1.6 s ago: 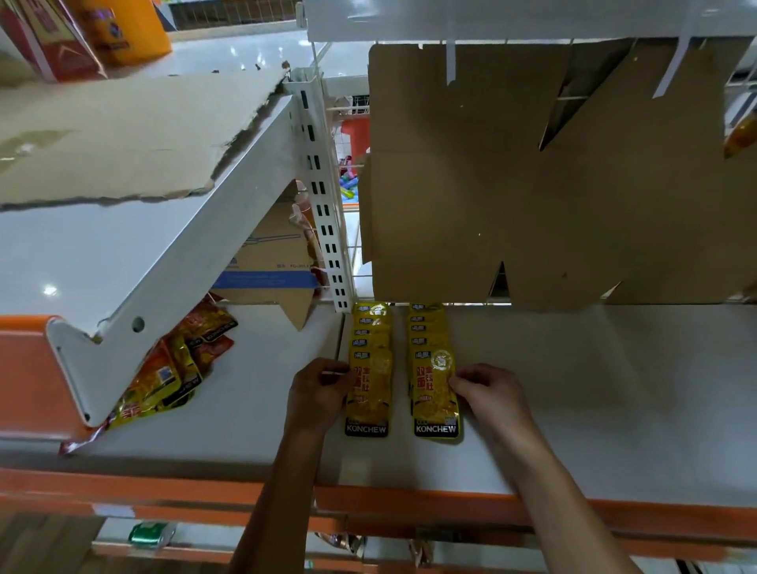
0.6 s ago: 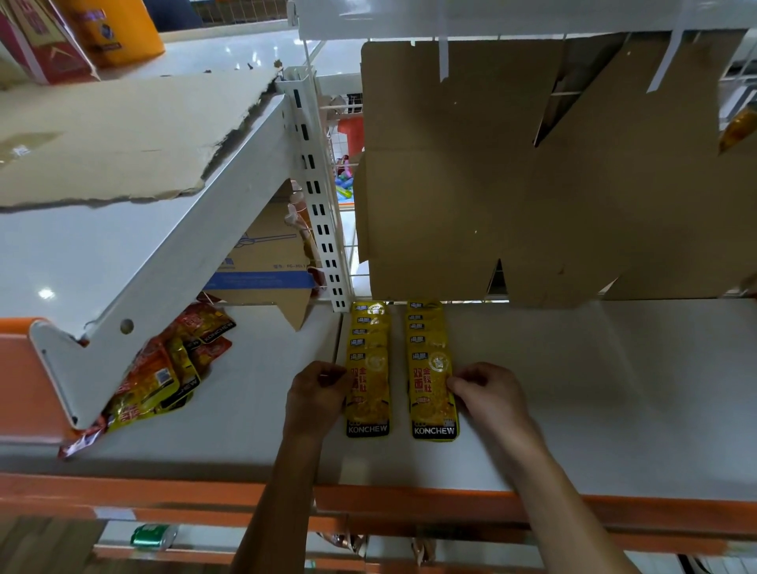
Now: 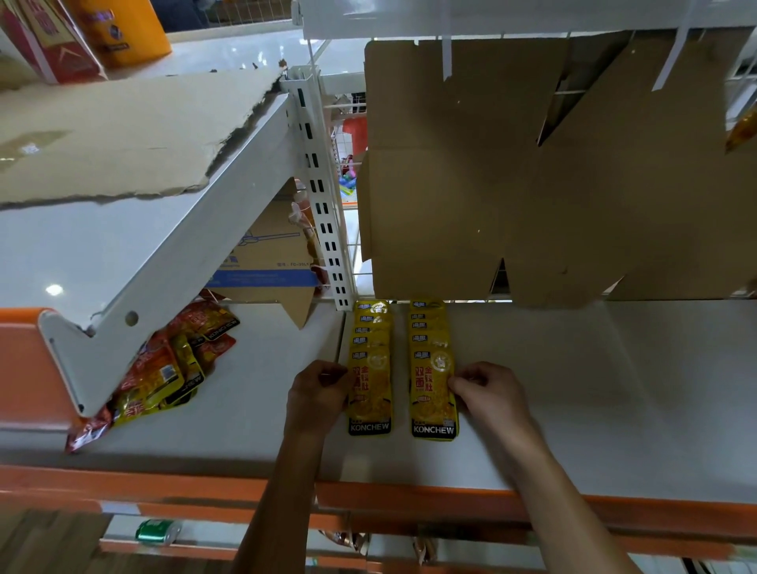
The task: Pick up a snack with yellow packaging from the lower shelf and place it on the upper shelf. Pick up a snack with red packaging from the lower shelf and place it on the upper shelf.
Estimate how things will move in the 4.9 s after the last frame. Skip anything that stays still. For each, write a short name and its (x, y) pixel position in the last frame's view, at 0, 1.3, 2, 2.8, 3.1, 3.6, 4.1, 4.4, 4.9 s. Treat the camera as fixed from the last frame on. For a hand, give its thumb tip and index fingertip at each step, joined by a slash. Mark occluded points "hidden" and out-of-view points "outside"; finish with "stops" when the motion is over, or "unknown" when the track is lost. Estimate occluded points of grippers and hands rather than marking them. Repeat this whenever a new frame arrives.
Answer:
red KONCHEW snack packet: hidden hidden hidden hidden hidden (26, 390) (8, 391) (33, 394) (107, 416)
red KONCHEW snack packet: hidden hidden hidden hidden hidden (129, 369) (92, 395) (91, 417) (170, 453)
left hand: (356, 374)/(350, 372) (237, 453)/(202, 435) (4, 520)/outside (59, 427)/(51, 404) (73, 405)/(54, 369) (39, 388)/(44, 387) outside/(39, 381) (25, 395)/(55, 381) (93, 420)/(131, 392)
right hand: (450, 380)/(451, 383) (263, 480)/(272, 410) (50, 510)/(89, 442) (115, 412)/(153, 359) (102, 397)/(145, 346) (117, 382)/(141, 373) (82, 384)/(111, 377) (91, 403)/(95, 402) (167, 458)/(183, 447)

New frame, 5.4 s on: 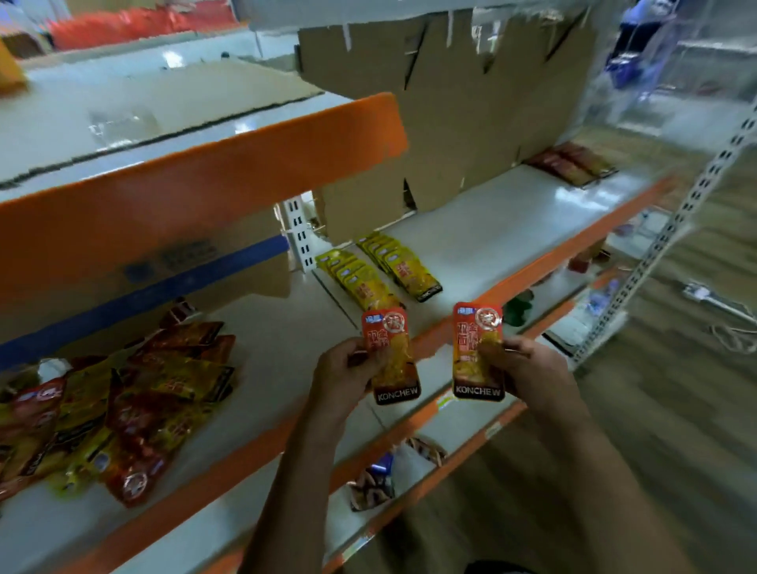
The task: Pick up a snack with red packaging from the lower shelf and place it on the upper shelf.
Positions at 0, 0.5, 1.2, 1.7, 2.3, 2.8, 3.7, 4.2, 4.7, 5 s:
red KONCHEW snack packet: (390, 355) (547, 317) (627, 227) (628, 190) (621, 172) (595, 167) (588, 175) stops
red KONCHEW snack packet: (478, 350) (634, 337) (695, 250) (678, 203) (638, 175) (602, 178) (600, 173) (597, 176) stops
left hand: (392, 351)/(387, 346) (541, 315)/(545, 314) (629, 219)/(624, 221) (626, 184)/(626, 185) (606, 172)/(607, 171) (583, 167)/(584, 167) (575, 176)/(572, 174) stops
right hand: (482, 348)/(481, 343) (645, 332)/(648, 327) (705, 242)/(710, 239) (695, 188)/(690, 194) (653, 158)/(651, 160) (620, 160)/(614, 166) (612, 151)/(606, 154) (610, 155)/(605, 157) stops

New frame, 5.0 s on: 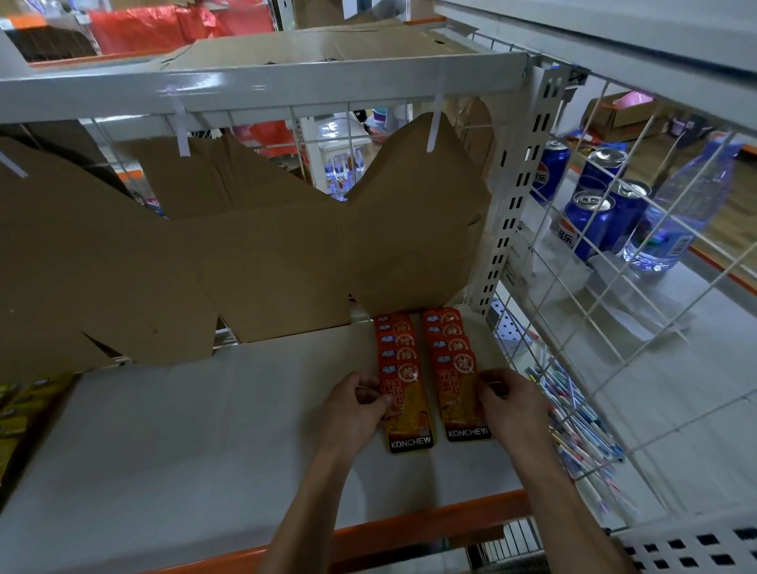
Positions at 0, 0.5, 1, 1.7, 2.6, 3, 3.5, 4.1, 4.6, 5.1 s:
left hand: (390, 394)/(381, 384) (391, 392)/(381, 383) (356, 405)/(352, 398) outside/(55, 549) outside outside outside outside outside outside
right hand: (482, 380)/(477, 372) (486, 377)/(480, 374) (430, 394)/(437, 370) outside/(166, 490) outside outside outside outside outside outside

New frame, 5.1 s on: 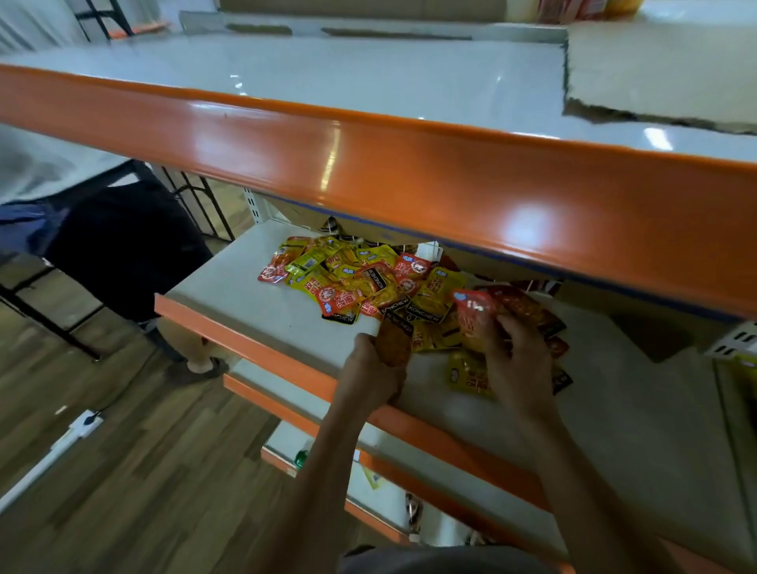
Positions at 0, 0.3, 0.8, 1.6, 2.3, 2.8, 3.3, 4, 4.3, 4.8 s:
red KONCHEW snack packet: (394, 340) (402, 327) (439, 349) (546, 424) outside outside hidden hidden hidden hidden
red KONCHEW snack packet: (478, 320) (494, 344) (540, 374) (663, 505) outside hidden hidden hidden hidden hidden
left hand: (392, 368)/(380, 354) (414, 340)/(398, 335) (433, 334)/(435, 331) (544, 413)/(543, 403) outside outside unknown
right hand: (483, 315)/(478, 325) (519, 316)/(505, 318) (532, 361)/(532, 361) (682, 497)/(686, 490) outside unknown

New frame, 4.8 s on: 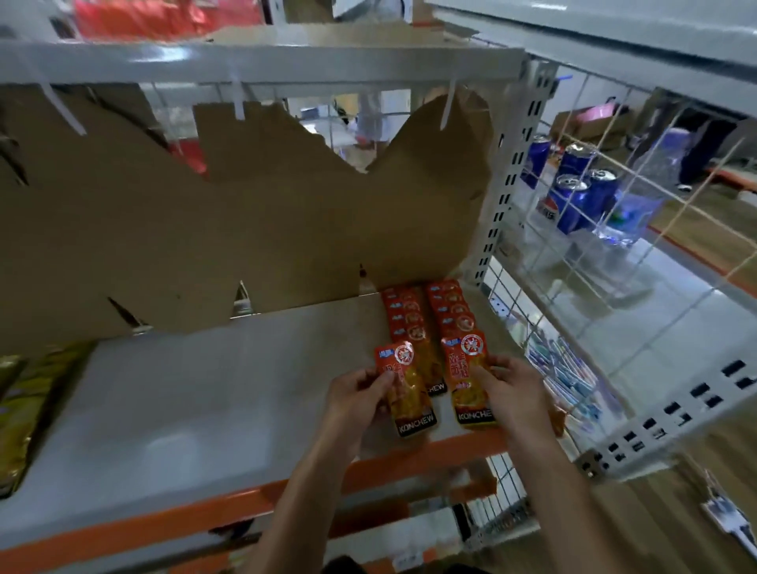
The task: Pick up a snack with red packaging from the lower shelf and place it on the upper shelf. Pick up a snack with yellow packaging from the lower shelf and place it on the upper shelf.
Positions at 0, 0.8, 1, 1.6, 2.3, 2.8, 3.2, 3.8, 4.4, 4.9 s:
red KONCHEW snack packet: (406, 388) (426, 374) (426, 375) (427, 376) (429, 377) (422, 369) (422, 369) (422, 369) hidden hidden
red KONCHEW snack packet: (470, 378) (472, 362) (471, 363) (469, 367) (468, 366) (469, 362) (469, 362) (469, 362) hidden hidden
left hand: (392, 374)/(394, 381) (409, 359)/(400, 358) (408, 362)/(397, 359) (408, 364)/(395, 362) (407, 365)/(395, 365) (380, 354)/(378, 352) (355, 381)/(339, 366) (225, 426)/(192, 405) outside outside
right hand: (470, 362)/(479, 357) (476, 345)/(480, 341) (474, 347)/(480, 340) (475, 351)/(481, 345) (472, 351)/(483, 341) (437, 355)/(446, 335) (385, 387)/(393, 345) (262, 447)/(271, 380) outside outside

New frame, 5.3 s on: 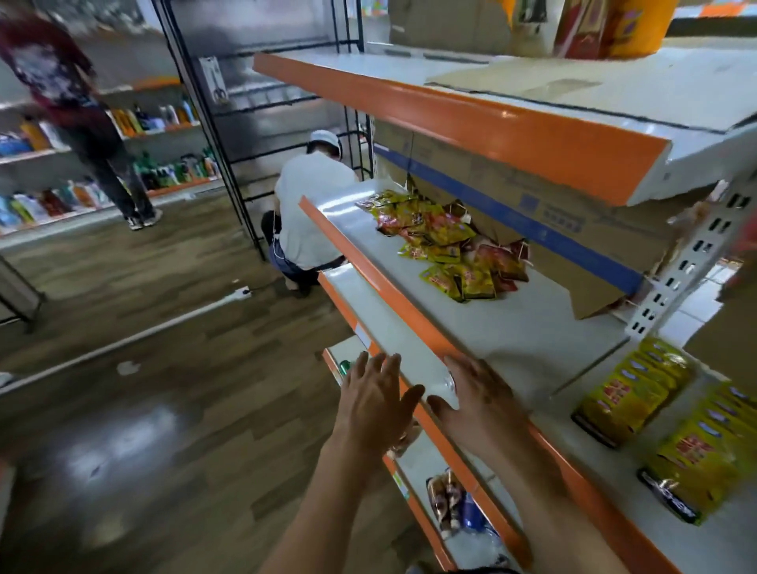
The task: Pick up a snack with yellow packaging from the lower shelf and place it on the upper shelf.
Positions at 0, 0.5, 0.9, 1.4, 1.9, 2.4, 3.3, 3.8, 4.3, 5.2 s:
yellow KONCHEW snack packet: (442, 282) (442, 282) (442, 282) (446, 274) (439, 260) (450, 274) (581, 387) (608, 419) (608, 415) (597, 418)
yellow KONCHEW snack packet: (475, 279) (475, 279) (475, 279) (475, 276) (477, 296) (491, 307) (661, 461) (691, 496) (683, 491) (671, 488)
left hand: (420, 384)/(394, 351) (426, 329)/(414, 310) (427, 271)/(418, 261) (444, 278)/(430, 254) (436, 267)/(440, 252) (450, 265)/(452, 265) (579, 368)/(583, 366) (606, 400)/(608, 392) (607, 394)/(607, 390) (596, 397)/(597, 387)
right hand: (429, 396)/(447, 351) (441, 331)/(464, 311) (451, 292)/(472, 285) (464, 276)/(477, 283) (468, 290)/(476, 284) (493, 290)/(492, 287) (672, 440)/(684, 443) (706, 480)/(714, 486) (698, 478)/(705, 481) (700, 477)/(719, 486)

